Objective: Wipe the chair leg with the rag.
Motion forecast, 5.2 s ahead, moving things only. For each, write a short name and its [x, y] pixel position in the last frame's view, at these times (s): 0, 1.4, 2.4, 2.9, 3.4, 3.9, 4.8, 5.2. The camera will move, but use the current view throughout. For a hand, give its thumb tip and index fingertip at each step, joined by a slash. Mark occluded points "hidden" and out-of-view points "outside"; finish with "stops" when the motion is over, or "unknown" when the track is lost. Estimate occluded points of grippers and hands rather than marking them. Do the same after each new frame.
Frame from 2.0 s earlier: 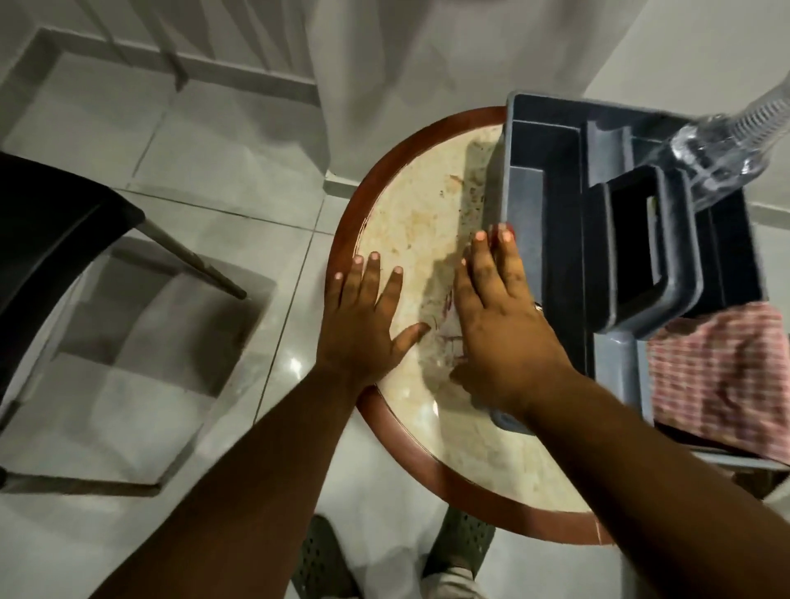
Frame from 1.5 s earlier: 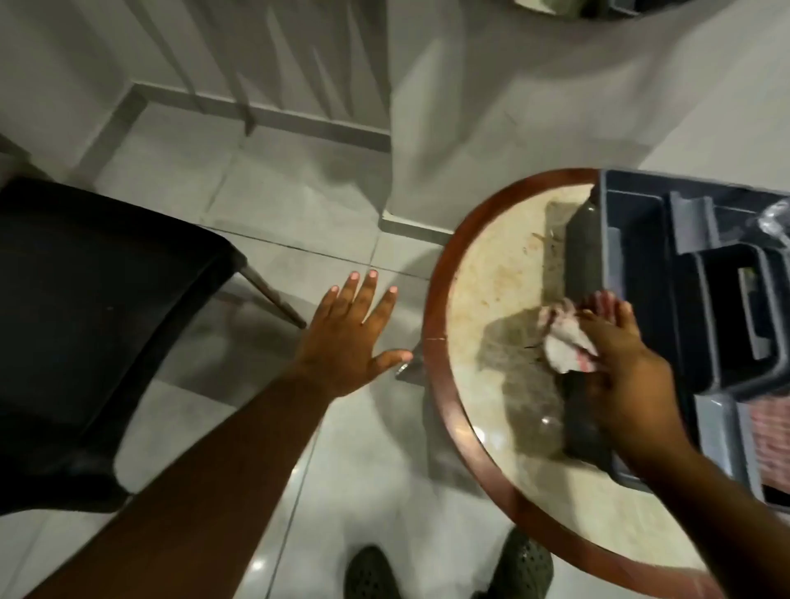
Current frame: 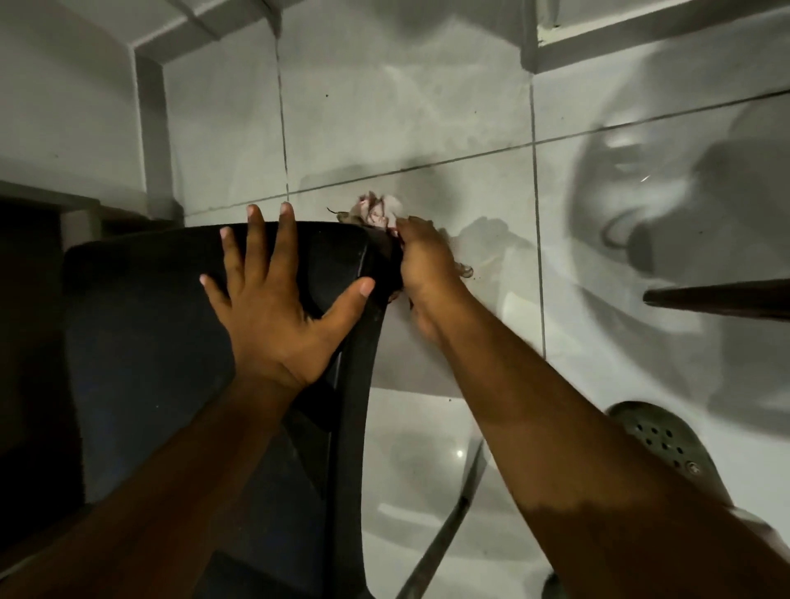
crumpled red and white checkered rag: [383, 228] [420, 234] [414, 245] [439, 253] [447, 260] [411, 247] [400, 231] [447, 261]
left hand: [362, 277]/[283, 199] [374, 261]/[320, 184] [374, 260]/[321, 184] [367, 256]/[321, 190] [363, 256]/[319, 189] [362, 257]/[317, 193] [365, 258]/[316, 188] [368, 262]/[319, 202]
right hand: [398, 218]/[383, 224] [429, 232]/[404, 232] [431, 241]/[411, 237] [445, 244]/[425, 241] [450, 248]/[440, 247] [439, 247]/[428, 241] [408, 233]/[390, 232] [451, 248]/[442, 251]

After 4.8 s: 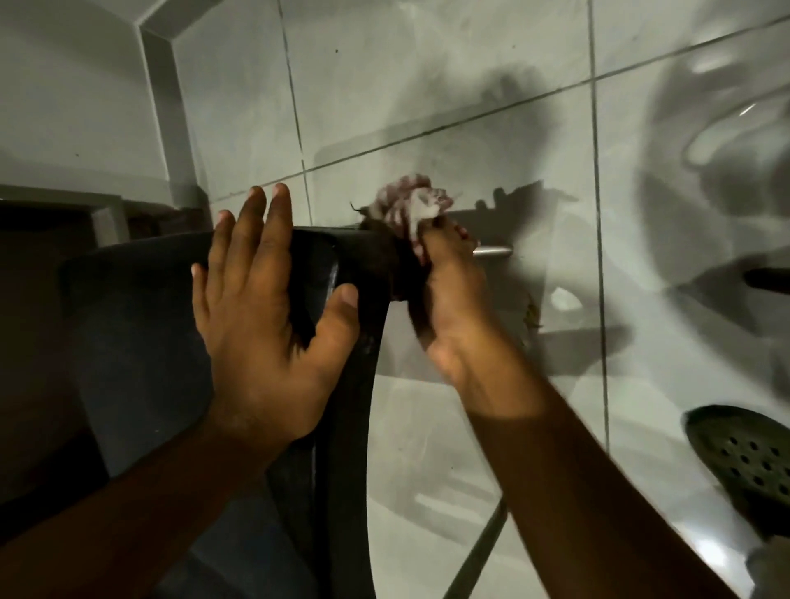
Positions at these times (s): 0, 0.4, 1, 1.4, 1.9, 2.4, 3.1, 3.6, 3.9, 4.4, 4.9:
crumpled red and white checkered rag: [410, 220] [479, 244] [389, 216] [464, 238] [450, 240] [547, 478] outside [450, 568] [456, 575] [458, 559] [466, 542]
left hand: [340, 281]/[277, 184] [349, 283]/[288, 200] [346, 283]/[277, 179] [338, 281]/[277, 185] [335, 281]/[276, 195] [363, 565]/[261, 468] [368, 591]/[277, 517] [368, 591]/[279, 513] [362, 594]/[278, 513] outside/[273, 522] [355, 593]/[275, 515]
right hand: [419, 223]/[399, 221] [484, 228]/[472, 232] [395, 222]/[376, 222] [476, 223]/[458, 223] [450, 221]/[441, 225] [568, 444]/[529, 472] outside [449, 562]/[447, 567] [450, 569]/[450, 577] [466, 548]/[454, 565] [469, 542]/[462, 547]

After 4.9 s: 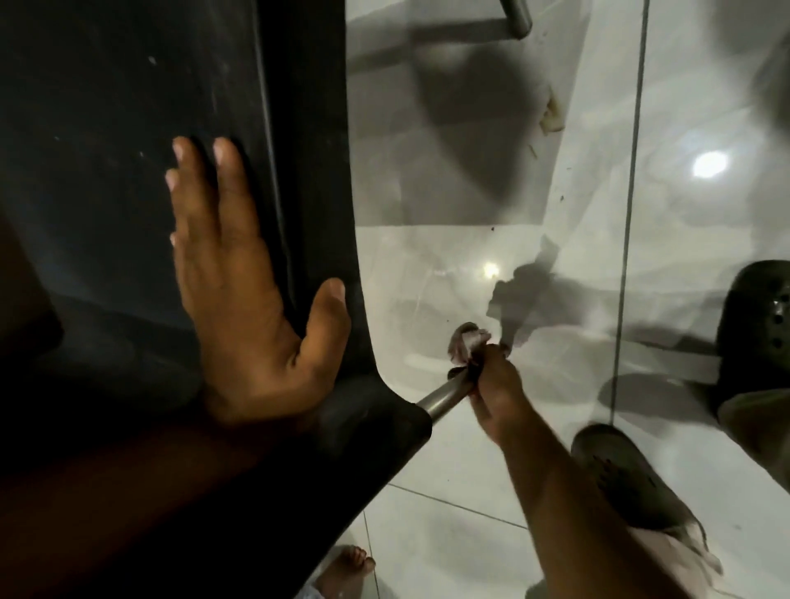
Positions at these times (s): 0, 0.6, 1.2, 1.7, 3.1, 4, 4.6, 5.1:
crumpled red and white checkered rag: [468, 348] [471, 343] [415, 371] [466, 354] [474, 349] [477, 341] [458, 386] hidden
left hand: [335, 264]/[213, 161] [333, 260]/[210, 147] [338, 266]/[217, 150] [335, 273]/[213, 151] [345, 277]/[221, 162] [353, 291]/[215, 149] [342, 299]/[233, 144] [362, 329]/[212, 80]
right hand: [472, 350]/[464, 351] [473, 344]/[469, 344] [418, 377]/[412, 373] [472, 345]/[465, 355] [466, 343]/[470, 355] [477, 346]/[476, 346] [467, 365]/[444, 387] unknown

